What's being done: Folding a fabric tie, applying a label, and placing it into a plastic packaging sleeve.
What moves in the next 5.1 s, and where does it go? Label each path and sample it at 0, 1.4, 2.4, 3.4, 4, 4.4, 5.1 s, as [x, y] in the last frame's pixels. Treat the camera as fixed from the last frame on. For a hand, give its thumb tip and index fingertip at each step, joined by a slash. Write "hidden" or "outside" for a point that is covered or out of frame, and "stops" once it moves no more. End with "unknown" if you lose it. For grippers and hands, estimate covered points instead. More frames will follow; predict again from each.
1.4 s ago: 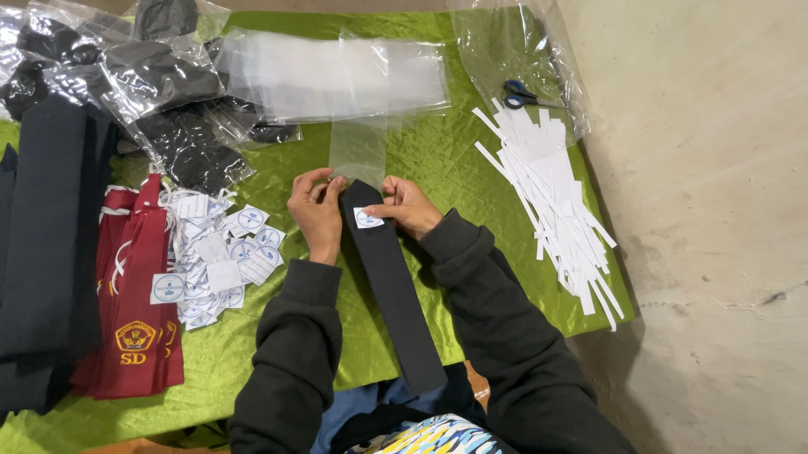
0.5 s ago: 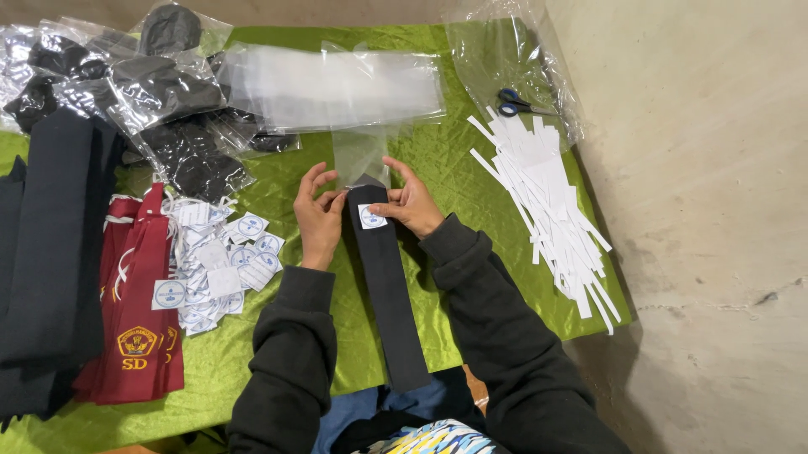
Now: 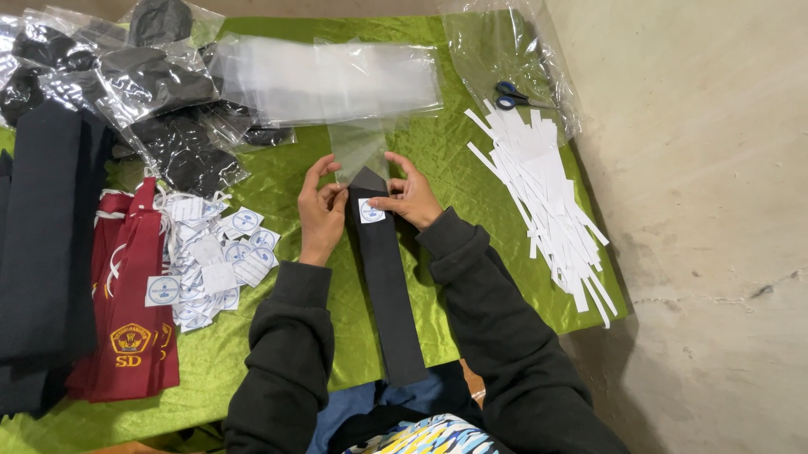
black fabric necktie: [385, 276] [387, 279] [389, 276] [391, 277] [393, 299] [396, 299] [400, 303]
white square label with blue logo: [371, 211] [368, 212] [372, 222] [375, 218] [378, 241] stops
clear plastic sleeve: [355, 129] [353, 138] [348, 142] [350, 157] [369, 173] [360, 170] [367, 203]
left hand: [342, 193]/[331, 157] [352, 200]/[323, 163] [355, 208]/[341, 180] [360, 216]/[320, 171] [376, 245]/[354, 217] [356, 242]/[353, 225] [380, 271]/[366, 258]
right hand: [368, 204]/[386, 153] [378, 216]/[396, 172] [378, 220]/[384, 215] [390, 247]/[409, 246] [392, 278]/[409, 275] [403, 303]/[415, 304] [405, 301]/[418, 309]

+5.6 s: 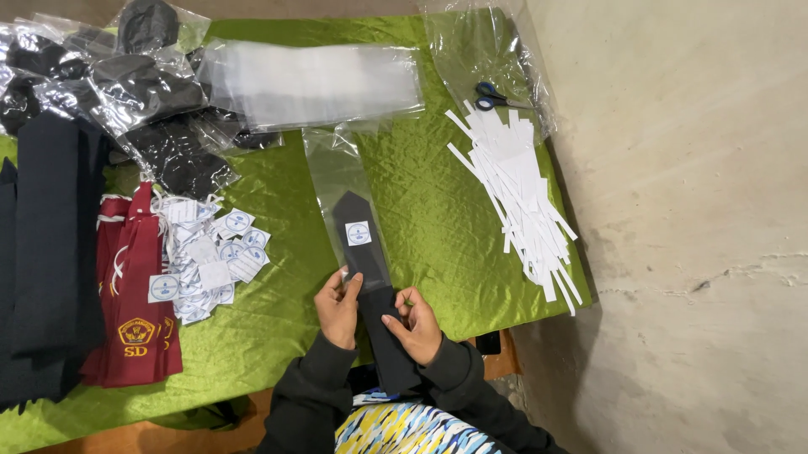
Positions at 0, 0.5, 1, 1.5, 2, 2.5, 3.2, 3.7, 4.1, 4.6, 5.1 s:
black fabric necktie: [375, 293] [373, 293] [366, 273] [364, 262] [366, 256] [367, 264] [379, 279] [384, 272] [383, 270] [370, 257] [374, 258]
white square label with blue logo: [359, 233] [354, 235] [345, 219] [346, 207] [345, 199] [339, 210] [345, 229] [356, 228] [356, 223] [341, 210] [345, 208]
clear plastic sleeve: [346, 208] [348, 221] [352, 236] [357, 242] [357, 245] [357, 254] [371, 272] [378, 265] [377, 262] [363, 251] [369, 253]
left hand: [359, 276]/[349, 268] [359, 293]/[347, 280] [372, 305]/[353, 290] [375, 311]/[359, 295] [379, 317]/[368, 299] [391, 319]/[395, 315] [353, 235]/[352, 224] [299, 194]/[325, 176] [342, 206]/[362, 199] [358, 231]/[355, 209] [367, 241]/[366, 217]
right hand: [385, 316]/[398, 307] [395, 336]/[401, 333] [397, 325]/[407, 322] [391, 336]/[404, 335] [390, 330]/[405, 331] [402, 321]/[412, 297] [414, 328]/[420, 334] [421, 327]/[431, 338] [415, 332]/[420, 331] [418, 343]/[420, 318] [416, 339]/[412, 351]

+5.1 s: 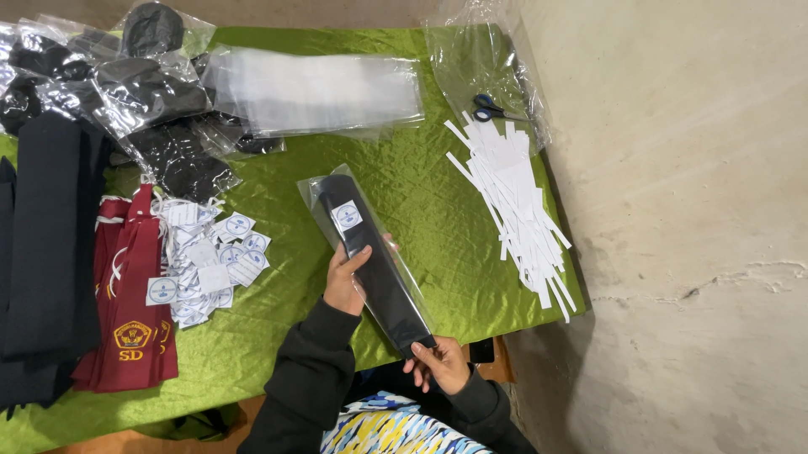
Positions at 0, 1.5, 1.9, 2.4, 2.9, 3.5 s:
black fabric necktie: [374, 265] [378, 269] [382, 268] [390, 259] [424, 261] [610, 201]
white square label with blue logo: [346, 216] [354, 214] [349, 218] [345, 214] [352, 238] [563, 286]
clear plastic sleeve: [369, 260] [375, 266] [378, 266] [386, 256] [420, 259] [610, 201]
left hand: [369, 248]/[367, 225] [408, 312]/[396, 281] [413, 311]/[400, 286] [396, 293]/[383, 272] [416, 280]/[405, 266] [397, 321]/[399, 303]
right hand: [414, 346]/[410, 358] [417, 339]/[405, 343] [414, 322]/[414, 322] [440, 308]/[445, 306] [467, 295]/[490, 286] [667, 141]/[742, 107]

